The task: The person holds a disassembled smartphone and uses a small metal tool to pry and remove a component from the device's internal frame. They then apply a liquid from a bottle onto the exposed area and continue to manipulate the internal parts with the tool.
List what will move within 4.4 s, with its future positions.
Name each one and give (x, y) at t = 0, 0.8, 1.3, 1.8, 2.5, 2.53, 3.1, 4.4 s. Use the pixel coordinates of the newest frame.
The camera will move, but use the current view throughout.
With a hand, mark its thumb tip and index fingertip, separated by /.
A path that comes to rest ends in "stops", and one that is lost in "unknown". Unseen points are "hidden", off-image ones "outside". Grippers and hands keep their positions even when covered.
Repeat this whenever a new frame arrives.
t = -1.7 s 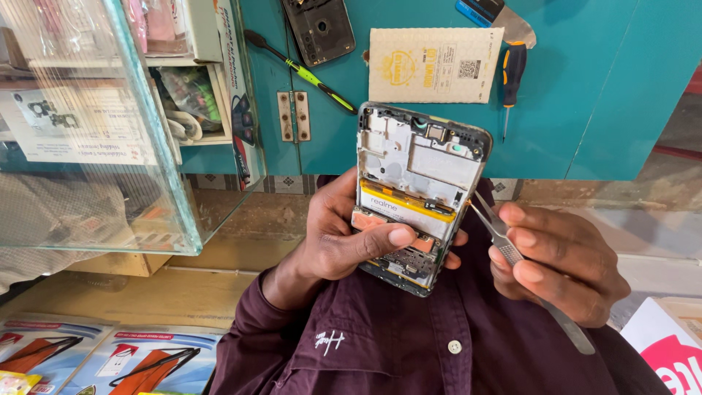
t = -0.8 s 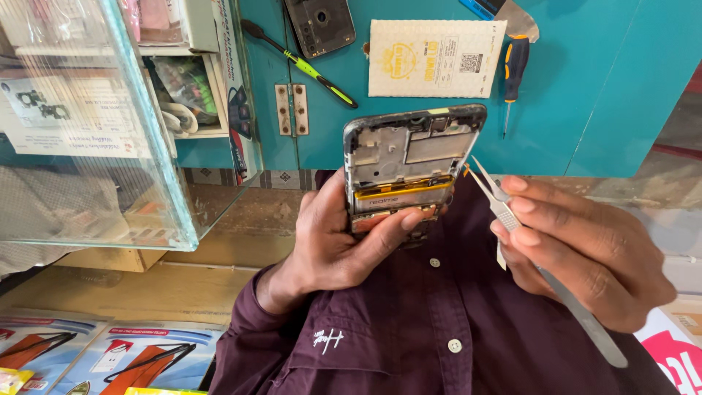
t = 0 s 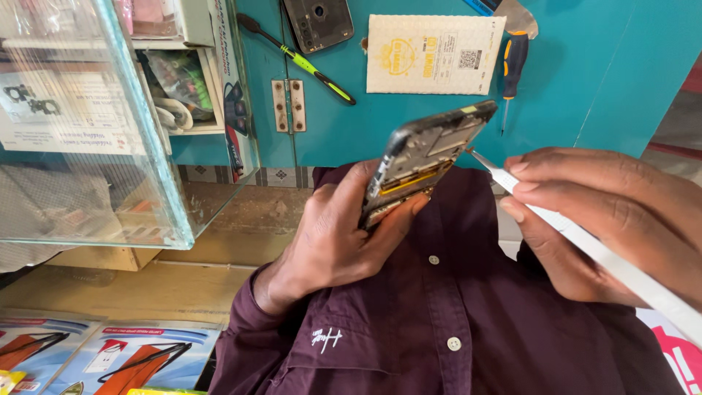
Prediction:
opened smartphone with battery: (419, 167) (455, 201) (467, 200) (465, 195) (404, 167) (404, 166) (403, 175) (404, 176)
metal tweezers: (587, 244) (621, 228) (557, 210) (566, 209) (591, 186) (592, 184) (599, 209) (593, 246)
left hand: (416, 209)/(399, 164) (425, 217)/(417, 174) (421, 231)/(425, 175) (421, 229)/(424, 174) (397, 203)/(400, 148) (396, 202)/(401, 147) (392, 203)/(408, 142) (390, 206)/(405, 143)
right hand: (512, 198)/(532, 179) (597, 228)/(609, 207) (491, 187)/(497, 162) (486, 176)/(491, 159) (522, 181)/(564, 147) (526, 177)/(572, 148) (555, 197)/(589, 173) (570, 229)/(543, 192)

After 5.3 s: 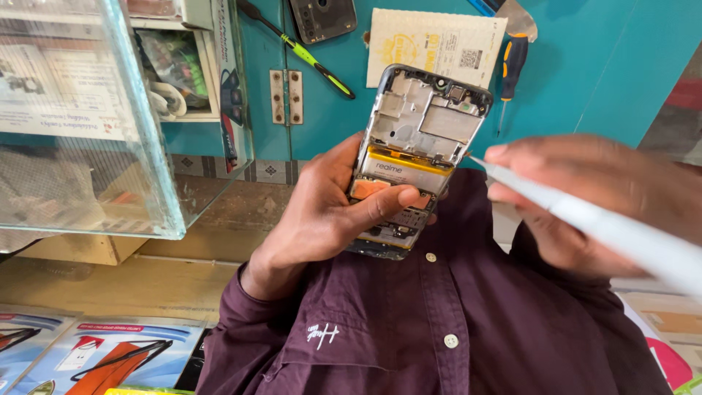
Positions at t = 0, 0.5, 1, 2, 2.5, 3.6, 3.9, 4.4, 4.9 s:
opened smartphone with battery: (412, 163) (412, 166) (412, 163) (410, 160) (402, 157) stops
metal tweezers: (592, 223) (559, 78) (541, 78) (520, 73) (506, 84) (571, 239) (570, 240) (569, 225) (557, 100)
phone circuit board with copper shield: (391, 206) (392, 207) (390, 202) (388, 198) (383, 194) (383, 198) (383, 200) (382, 200) (377, 197)
left hand: (409, 196)/(410, 148) (410, 192)/(419, 151) (408, 184)/(420, 144) (407, 179)/(423, 140) (398, 175)/(411, 137) (397, 183)/(409, 136) (397, 185)/(407, 134) (401, 189)/(397, 145) (394, 190)/(399, 139)
right hand: (498, 182)/(509, 156) (497, 118)/(519, 63) (492, 120)/(505, 83) (492, 109)/(498, 71) (465, 130)/(486, 97) (506, 206)/(553, 193) (506, 207)/(552, 196) (487, 201)/(524, 171) (490, 128)/(516, 106)

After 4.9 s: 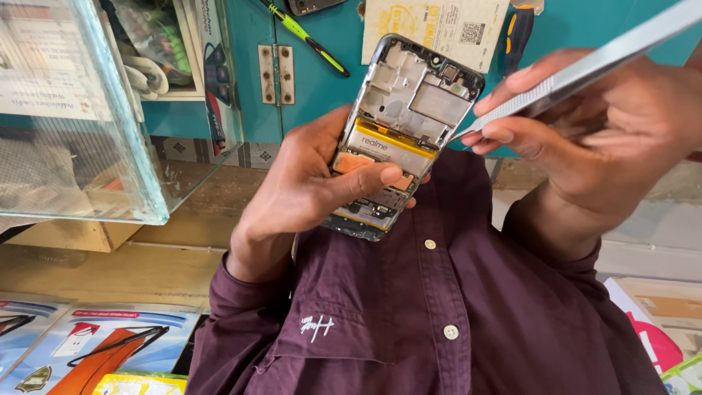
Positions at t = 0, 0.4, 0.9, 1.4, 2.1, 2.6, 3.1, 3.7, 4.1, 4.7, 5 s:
opened smartphone with battery: (399, 138) (399, 139) (397, 138) (396, 136) (391, 133) (391, 132) (393, 123) (397, 122) (413, 131) stops
metal tweezers: (570, 77) (533, 71) (520, 73) (502, 72) (488, 68) (479, 62) (481, 59) (582, 50) (593, 33) stops
phone circuit board with copper shield: (373, 184) (373, 182) (371, 181) (370, 177) (369, 172) (371, 169) (371, 159) (377, 157) (388, 167) (384, 178) (383, 176)
left hand: (391, 177)/(397, 123) (392, 170)/(405, 121) (389, 167)/(404, 120) (389, 161)/(404, 117) (387, 155)/(404, 113) (389, 150)/(408, 112) (391, 142)/(407, 103) (387, 136)/(409, 93) (398, 149)/(427, 102) (398, 161)/(424, 112) (398, 158)/(421, 108)
right hand: (496, 109)/(524, 84) (489, 101)/(508, 68) (475, 101)/(497, 79) (471, 99)/(488, 68) (463, 97)/(478, 68) (462, 89)/(468, 70) (474, 73)/(484, 61) (565, 62)/(580, 58) (516, 111)/(549, 77) (454, 143)/(473, 129) (459, 136)/(478, 127)

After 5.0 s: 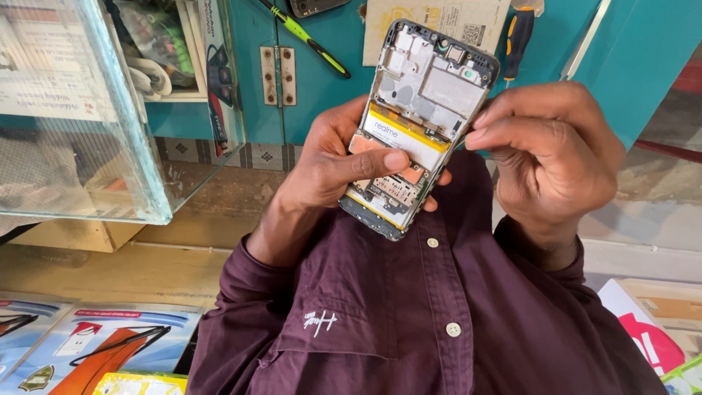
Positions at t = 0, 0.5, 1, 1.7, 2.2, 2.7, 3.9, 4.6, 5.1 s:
opened smartphone with battery: (415, 129) (414, 126) (416, 126) (391, 120) (328, 109) (351, 117) (405, 89) (423, 110) (429, 116)
phone circuit board with copper shield: (387, 176) (387, 172) (388, 172) (368, 163) (326, 149) (341, 152) (406, 123) (417, 127) (452, 70)
left hand: (403, 158)/(426, 109) (400, 154)/(423, 105) (403, 155)/(426, 108) (374, 142)/(398, 93) (325, 124)/(340, 88) (346, 127)/(361, 89) (378, 82)/(408, 65) (346, 89)/(420, 86) (348, 100)/(437, 90)
right hand: (464, 136)/(483, 127) (468, 141)/(489, 135) (473, 130)/(505, 138) (504, 74)/(516, 65) unknown

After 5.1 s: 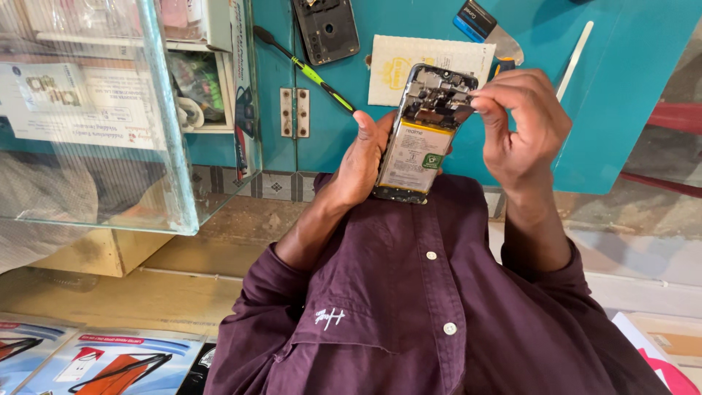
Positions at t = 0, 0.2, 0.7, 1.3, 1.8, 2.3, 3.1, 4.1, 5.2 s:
opened smartphone with battery: (423, 134) (426, 134) (428, 133) (433, 134) (433, 135) (425, 143) (419, 148) (415, 133) (420, 131)
phone circuit board with copper shield: (441, 97) (445, 97) (454, 93) (450, 100) (445, 103) (434, 118) (422, 133) (422, 115) (425, 103)
left hand: (356, 119)/(430, 114) (363, 118)/(434, 116) (374, 116)/(436, 114) (385, 122)/(433, 116) (394, 119)/(434, 125) (415, 126)/(427, 130) (404, 129)/(410, 118) (402, 107)/(409, 102) (406, 121)/(413, 93)
right hand: (471, 96)/(484, 93) (479, 79)/(485, 87) (497, 82)/(497, 84) (485, 81)/(483, 89) (476, 88)/(487, 82) (461, 104)/(467, 91) (446, 127)/(443, 114) (441, 104)/(439, 104) (445, 110)/(439, 102)

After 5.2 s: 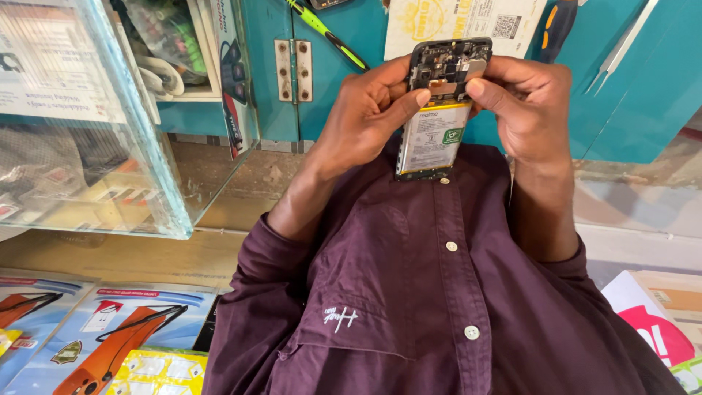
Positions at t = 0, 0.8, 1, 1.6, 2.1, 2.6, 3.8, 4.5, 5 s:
phone circuit board with copper shield: (450, 72) (461, 78) (460, 79) (460, 73) (464, 74) (465, 75) (460, 80) (468, 81) (468, 79)
left hand: (425, 98)/(436, 59) (425, 107)/(436, 56) (420, 106)/(435, 63) (421, 101)/(435, 63) (420, 99)/(433, 70) (423, 104)/(433, 70) (427, 104)/(433, 74) (436, 105)/(443, 71) (430, 103)/(441, 73)
right hand: (475, 82)/(468, 69) (489, 80)/(485, 74) (487, 82)/(485, 70) (481, 78)/(479, 73) (482, 80)/(512, 46) (512, 76)/(524, 70) (512, 78)/(513, 67) (502, 73)/(518, 62) (508, 75)/(521, 66)

